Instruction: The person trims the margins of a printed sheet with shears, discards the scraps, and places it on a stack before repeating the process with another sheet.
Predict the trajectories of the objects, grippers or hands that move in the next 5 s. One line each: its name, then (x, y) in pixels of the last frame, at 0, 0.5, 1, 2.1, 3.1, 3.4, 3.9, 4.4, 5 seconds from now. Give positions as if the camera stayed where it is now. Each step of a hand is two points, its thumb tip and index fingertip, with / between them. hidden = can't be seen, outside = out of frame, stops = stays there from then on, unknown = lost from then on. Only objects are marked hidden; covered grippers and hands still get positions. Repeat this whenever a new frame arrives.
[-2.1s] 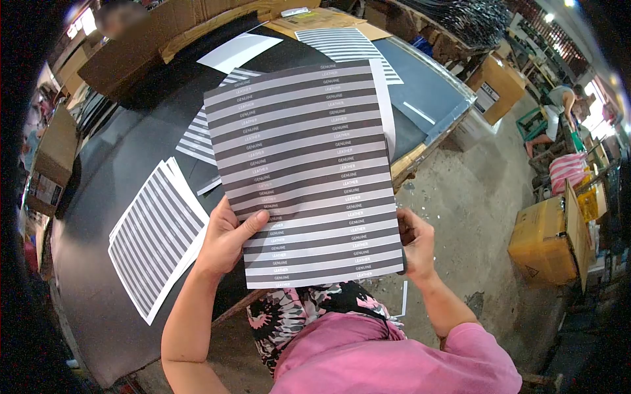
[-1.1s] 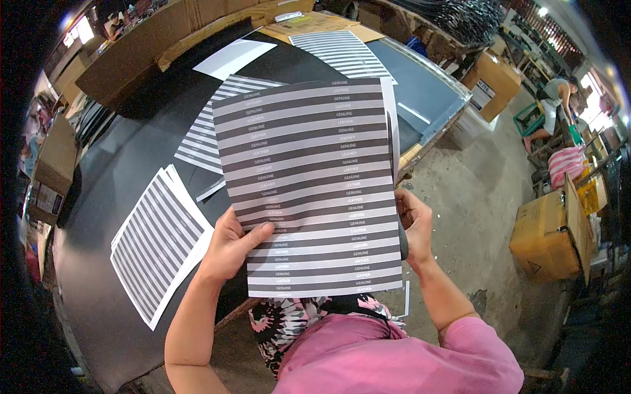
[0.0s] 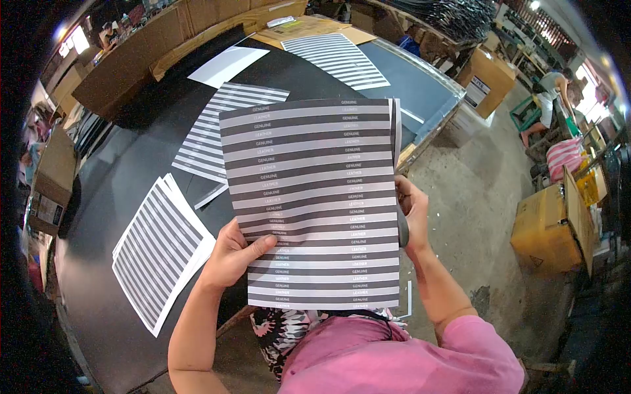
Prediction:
striped printed sheet: (315, 201) (314, 198) hidden (280, 121) (230, 131) stops
striped printed sheet with white margins: (160, 254) (160, 254) (160, 254) (160, 254) (160, 254) (160, 254) (157, 253) (160, 248) (147, 257)
large black shears: (401, 219) (401, 212) (400, 214) (411, 220) (412, 220) (414, 220) (390, 240) (376, 241) (376, 234)
right hand: (371, 206)/(379, 182) (372, 199)/(379, 179) (372, 200)/(379, 183) (401, 224)/(401, 223) (401, 225)/(401, 220) (404, 225)/(404, 219) (374, 245)/(377, 240) (360, 252)/(364, 241) (366, 241)/(365, 235)

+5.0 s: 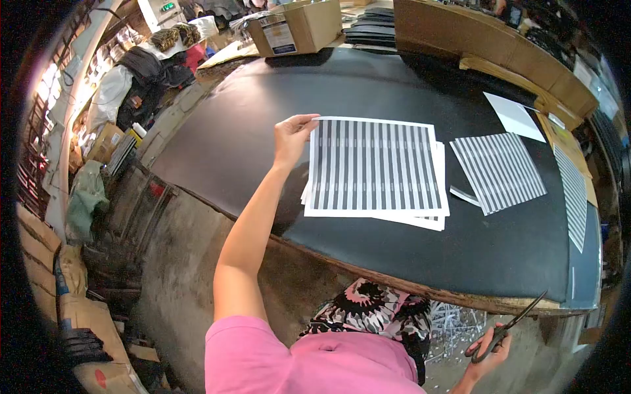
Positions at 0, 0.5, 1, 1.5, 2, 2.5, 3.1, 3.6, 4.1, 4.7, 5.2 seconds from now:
striped printed sheet with white margins: (375, 167) (376, 173) (381, 176) (387, 167) (393, 171) (390, 165) (385, 178) (390, 185) stops
large black shears: (503, 331) (501, 327) (501, 331) (498, 330) (498, 327) (498, 327) (494, 307) (481, 306) (480, 305) (479, 305) (478, 298)
left hand: (317, 122)/(317, 117) (318, 129)/(317, 123) (341, 142)/(341, 124) (410, 219)/(415, 198) (406, 216)/(419, 199) (400, 209)/(408, 200) (398, 218)/(397, 211) (421, 238)/(423, 217) (423, 235)/(428, 218) (417, 232)/(419, 223) (417, 225)/(420, 220)
right hand: (495, 328)/(497, 325) (493, 326)/(497, 322) (491, 329)/(496, 325) (485, 330)/(492, 325) (484, 328)/(493, 324) (483, 328)/(493, 323) (474, 314)/(485, 304) (459, 313)/(470, 305) (457, 314)/(469, 305) (455, 314)/(466, 306) (455, 308)/(465, 300)

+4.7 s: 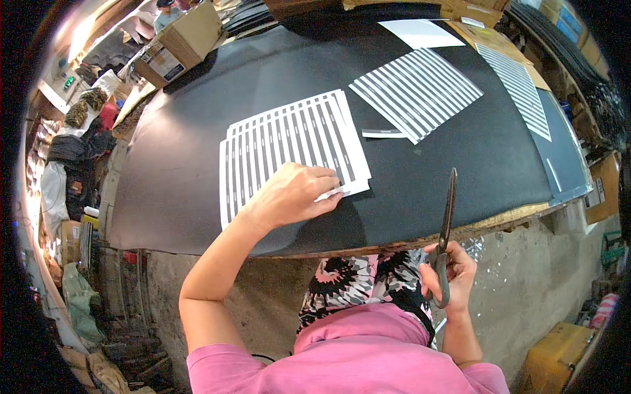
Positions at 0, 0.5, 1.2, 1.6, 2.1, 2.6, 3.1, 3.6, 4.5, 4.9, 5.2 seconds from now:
striped printed sheet with white margins: (286, 160) (285, 162) (303, 182) (357, 194) (404, 191) (452, 156) (391, 155) (410, 152) (413, 155) stops
large black shears: (443, 246) (438, 240) (408, 180) (472, 206) (487, 248) (467, 278) (466, 278) (473, 270) (477, 264) stops
left hand: (333, 197)/(333, 186) (331, 189)/(332, 183) (360, 265)/(371, 263) (355, 241)/(402, 234) (415, 251)/(418, 247) (445, 215)/(453, 216) (437, 207)/(453, 208) (437, 211)/(449, 215) (439, 216)/(449, 214) stops
right hand: (419, 266)/(428, 253) (415, 261)/(423, 247) (380, 203)/(393, 180) (436, 232)/(455, 202) (462, 263)/(478, 244) (443, 301)/(460, 276) (438, 306)/(457, 276) (445, 300)/(463, 272) (451, 296)/(466, 268) stops

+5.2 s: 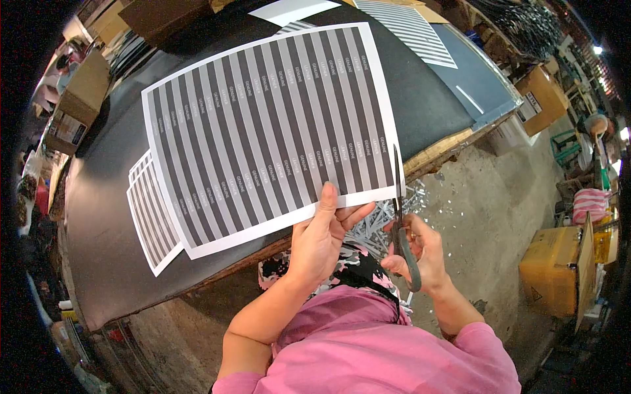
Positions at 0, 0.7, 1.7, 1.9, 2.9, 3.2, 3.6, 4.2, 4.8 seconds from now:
striped printed sheet with white margins: (269, 136) (272, 134) (275, 134) (275, 134) (325, 145) (326, 144) (330, 142) (322, 141) (305, 144)
large black shears: (400, 220) (402, 216) (402, 216) (402, 217) (419, 210) (418, 210) (418, 209) (416, 210) (409, 207)
right hand: (378, 263)/(392, 229) (379, 258)/(393, 231) (380, 252)/(395, 233) (382, 252)/(396, 234) (400, 233)/(408, 220) (400, 231)/(408, 221) (399, 230)/(407, 222) (400, 231)/(406, 222) (399, 233)/(398, 219)

